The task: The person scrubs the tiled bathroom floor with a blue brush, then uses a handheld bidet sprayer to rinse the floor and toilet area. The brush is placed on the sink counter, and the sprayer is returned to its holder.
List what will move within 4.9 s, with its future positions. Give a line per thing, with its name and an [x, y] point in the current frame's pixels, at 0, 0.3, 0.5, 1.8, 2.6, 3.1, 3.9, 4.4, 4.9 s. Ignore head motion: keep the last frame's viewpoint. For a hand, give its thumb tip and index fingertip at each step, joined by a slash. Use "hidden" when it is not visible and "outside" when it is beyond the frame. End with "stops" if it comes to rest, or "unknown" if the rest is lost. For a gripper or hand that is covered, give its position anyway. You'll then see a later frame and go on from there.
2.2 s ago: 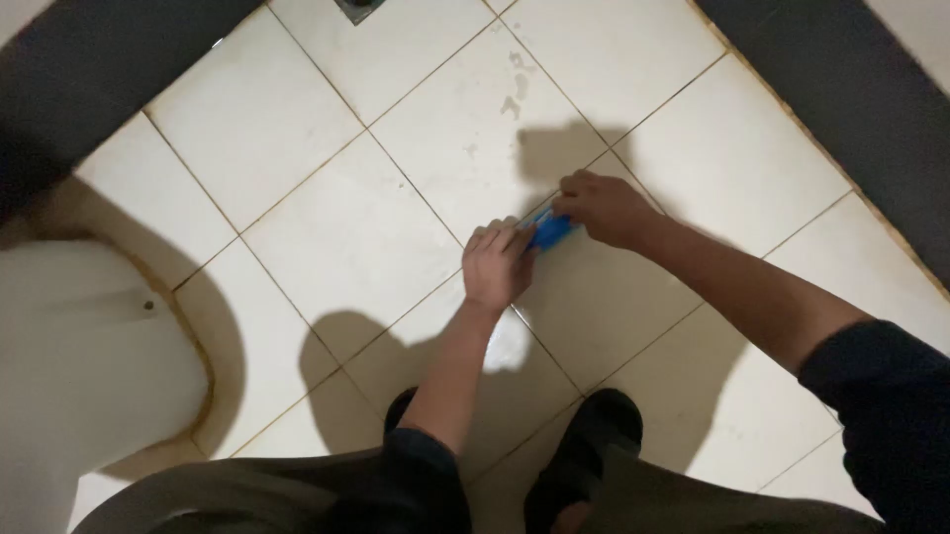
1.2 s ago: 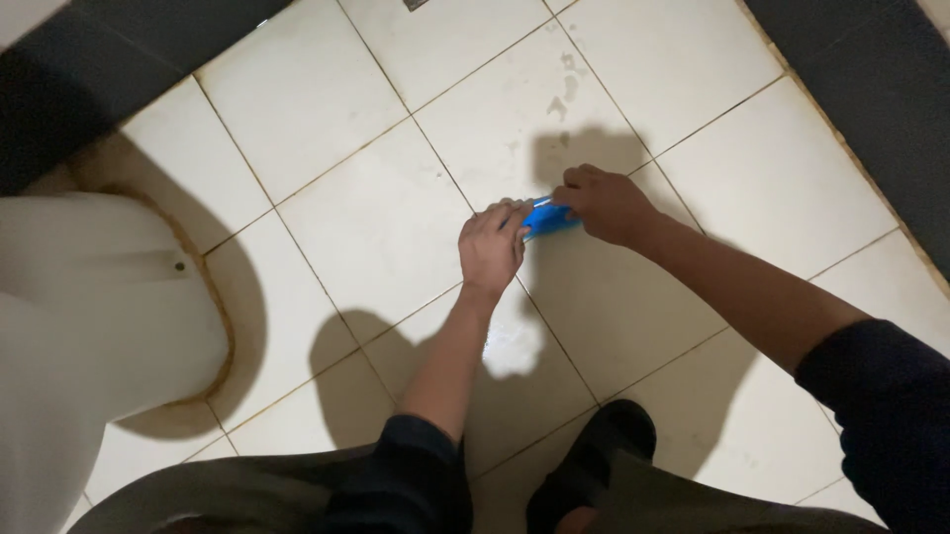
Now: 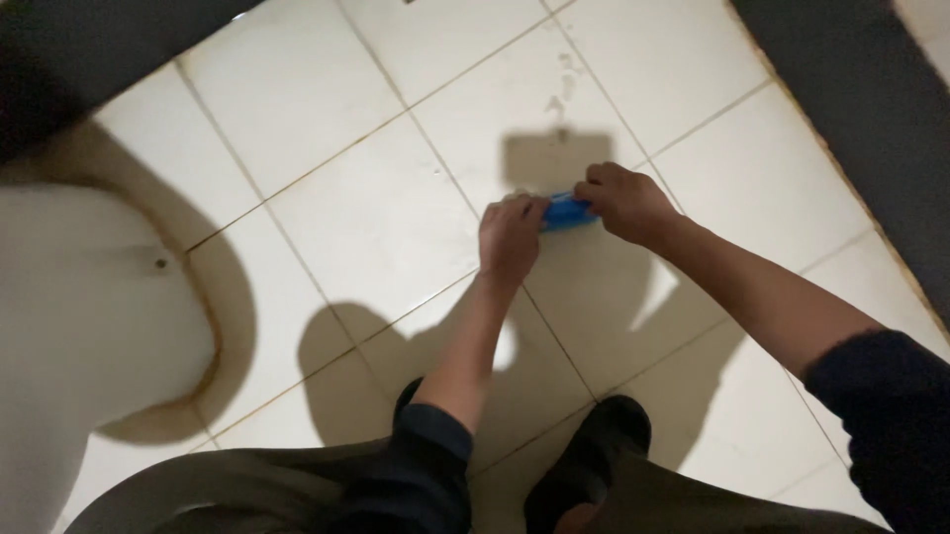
blue scrub brush: [561, 212] [501, 205] [526, 205] [551, 201] [708, 256] [680, 250] [606, 218] [710, 279] [613, 230]
left hand: [534, 220]/[546, 203] [487, 217]/[487, 194] [508, 216]/[513, 194] [530, 211]/[536, 191] [676, 257]/[687, 244] [644, 250]/[660, 236] [583, 224]/[593, 206] [680, 280]/[694, 270] [588, 237]/[596, 220]
right hand: [592, 208]/[584, 200] [530, 198]/[521, 191] [555, 200]/[545, 192] [578, 193]/[568, 185] [738, 266]/[733, 249] [717, 259]/[704, 239] [637, 218]/[630, 205] [730, 294]/[734, 279] [650, 231]/[637, 219]

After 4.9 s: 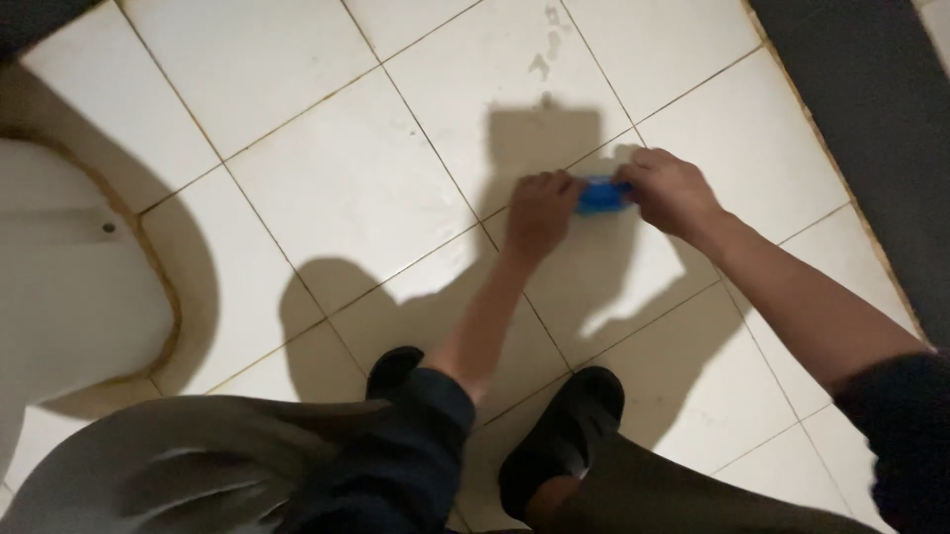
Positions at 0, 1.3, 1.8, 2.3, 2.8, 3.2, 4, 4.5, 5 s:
blue scrub brush: [597, 196] [654, 233] [522, 181] [626, 218] [605, 217] [517, 187] [686, 273] [581, 200] [574, 196]
left hand: [571, 203]/[579, 185] [621, 240]/[631, 227] [496, 192]/[506, 171] [602, 224]/[613, 207] [577, 219]/[591, 204] [493, 197]/[501, 175] [651, 268]/[671, 256] [547, 200]/[565, 183] [541, 198]/[559, 180]
right hand: [634, 196]/[621, 183] [676, 247]/[675, 231] [550, 180]/[540, 167] [658, 223]/[646, 207] [642, 227]/[631, 208] [549, 189]/[537, 175] [702, 289]/[706, 272] [614, 207]/[605, 189] [609, 203]/[598, 187]

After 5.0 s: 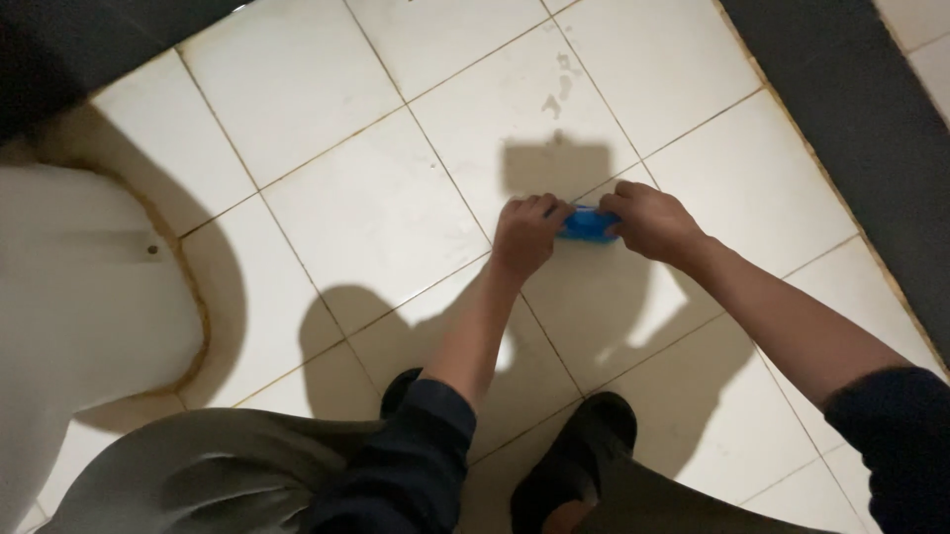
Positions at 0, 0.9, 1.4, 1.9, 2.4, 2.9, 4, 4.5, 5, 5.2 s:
blue scrub brush: [583, 224] [701, 298] [616, 195] [627, 137] [629, 138] [663, 179] [675, 226] [677, 223] [677, 211] [675, 200]
left hand: [552, 225]/[569, 209] [669, 289]/[689, 279] [596, 196]/[602, 179] [607, 142]/[618, 121] [599, 146]/[617, 123] [628, 183]/[646, 164] [640, 224]/[661, 210] [641, 221]/[662, 206] [646, 210]/[663, 196] [643, 202]/[662, 184]
right hand: [617, 231]/[607, 215] [722, 315]/[723, 298] [649, 190]/[637, 180] [654, 138]/[650, 123] [663, 131]/[650, 126] [698, 180]/[686, 169] [706, 237]/[702, 222] [709, 236]/[703, 220] [711, 217]/[705, 208] [708, 208]/[701, 196]

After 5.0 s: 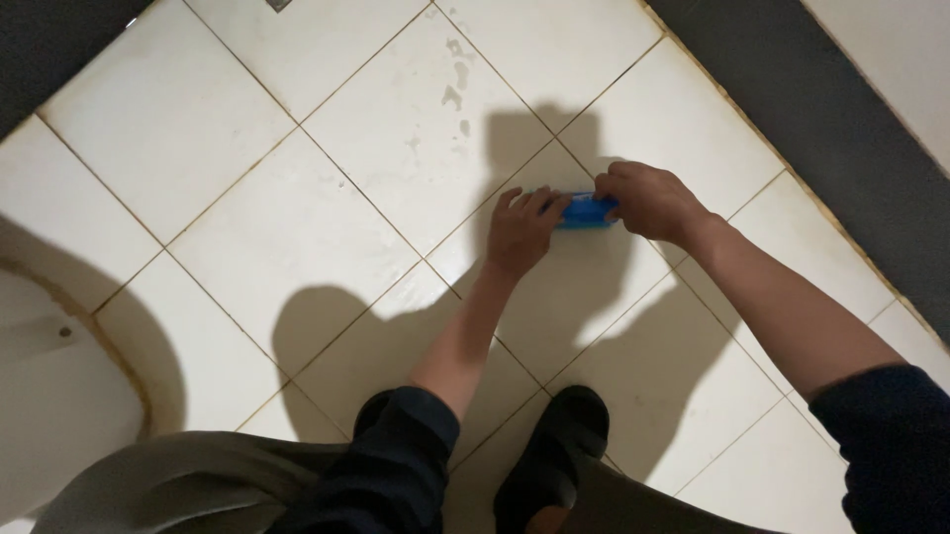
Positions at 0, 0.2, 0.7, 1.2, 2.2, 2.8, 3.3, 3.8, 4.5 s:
blue scrub brush: [582, 211] [578, 199] [561, 155] [506, 164] [535, 210] [429, 219] [508, 230] [581, 256] [416, 257]
left hand: [552, 214]/[566, 197] [548, 207]/[562, 186] [539, 165]/[545, 140] [484, 180]/[489, 155] [509, 216]/[518, 195] [409, 232]/[412, 207] [480, 237]/[491, 219] [550, 256]/[566, 241] [396, 270]/[396, 249]
right hand: [615, 213]/[607, 204] [611, 203]/[602, 191] [590, 149]/[580, 134] [532, 158]/[521, 147] [564, 208]/[556, 195] [457, 218]/[442, 198] [538, 231]/[531, 215] [617, 268]/[605, 245] [440, 262]/[426, 246]

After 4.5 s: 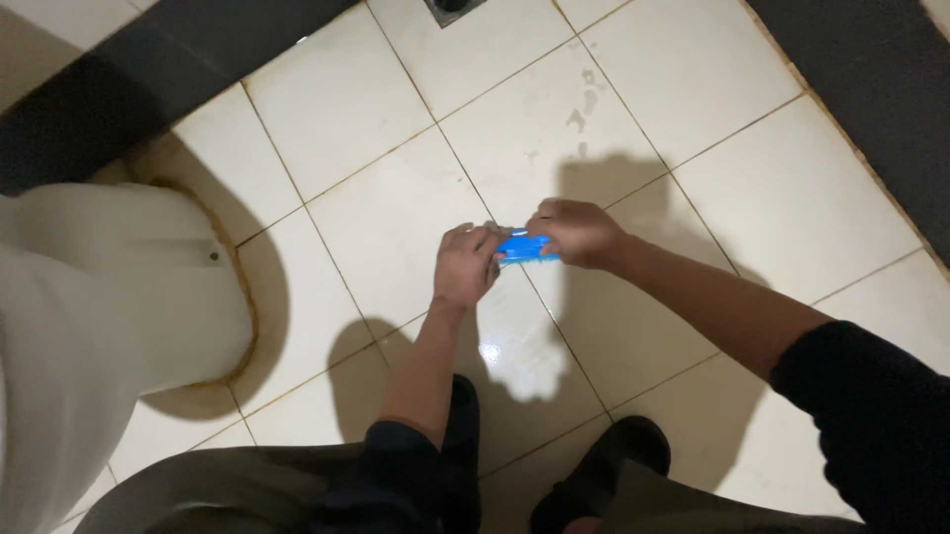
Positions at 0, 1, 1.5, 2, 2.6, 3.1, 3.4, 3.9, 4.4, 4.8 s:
blue scrub brush: [521, 246] [591, 250] [581, 247] [680, 282] [536, 242] [645, 282] [712, 308] [746, 330] [681, 215] [686, 168]
left hand: [500, 255]/[505, 236] [562, 244]/[580, 230] [554, 251]/[568, 237] [656, 290]/[666, 271] [517, 252]/[526, 232] [615, 287]/[627, 273] [675, 309]/[695, 295] [712, 319]/[730, 309] [652, 214]/[664, 197] [660, 167]/[672, 152]
right hand: [542, 256]/[533, 238] [620, 264]/[613, 243] [608, 258]/[602, 241] [710, 297]/[703, 281] [563, 254]/[555, 238] [674, 294]/[668, 278] [734, 332]/[735, 314] [767, 351]/[768, 332] [721, 220]/[705, 202] [715, 173]/[709, 155]

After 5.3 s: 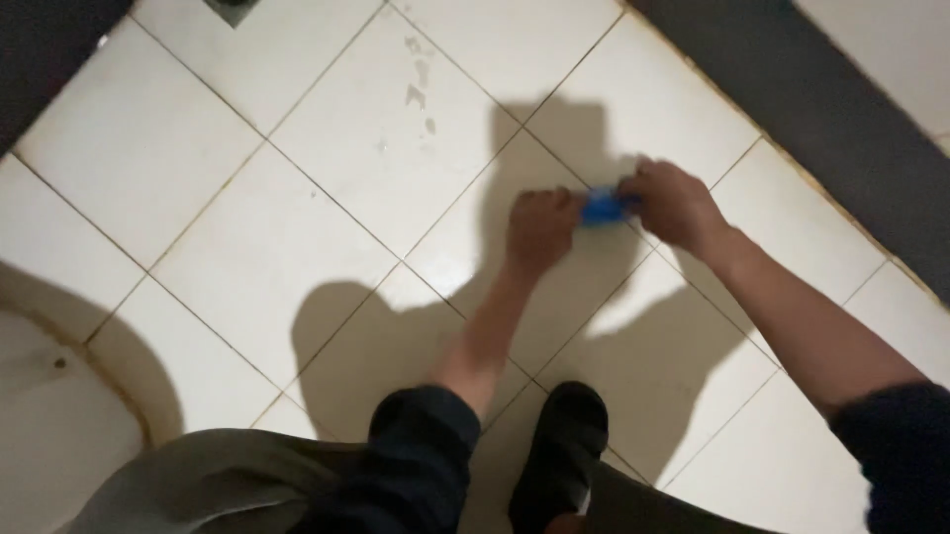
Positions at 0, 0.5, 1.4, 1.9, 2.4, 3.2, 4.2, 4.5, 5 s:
blue scrub brush: [600, 208] [640, 252] [590, 204] [640, 245] [553, 167] [642, 242] [545, 153] [597, 199] [632, 238]
left hand: [574, 208]/[581, 200] [614, 264]/[621, 245] [566, 210]/[574, 190] [613, 260]/[625, 239] [529, 182]/[539, 158] [615, 254]/[623, 235] [522, 161]/[526, 138] [562, 208]/[574, 191] [604, 246]/[613, 227]
right hand: [638, 199]/[626, 188] [672, 262]/[659, 241] [619, 207]/[613, 192] [669, 254]/[659, 243] [581, 160]/[570, 149] [672, 244]/[664, 235] [566, 140]/[559, 130] [622, 195]/[612, 183] [663, 236]/[652, 229]

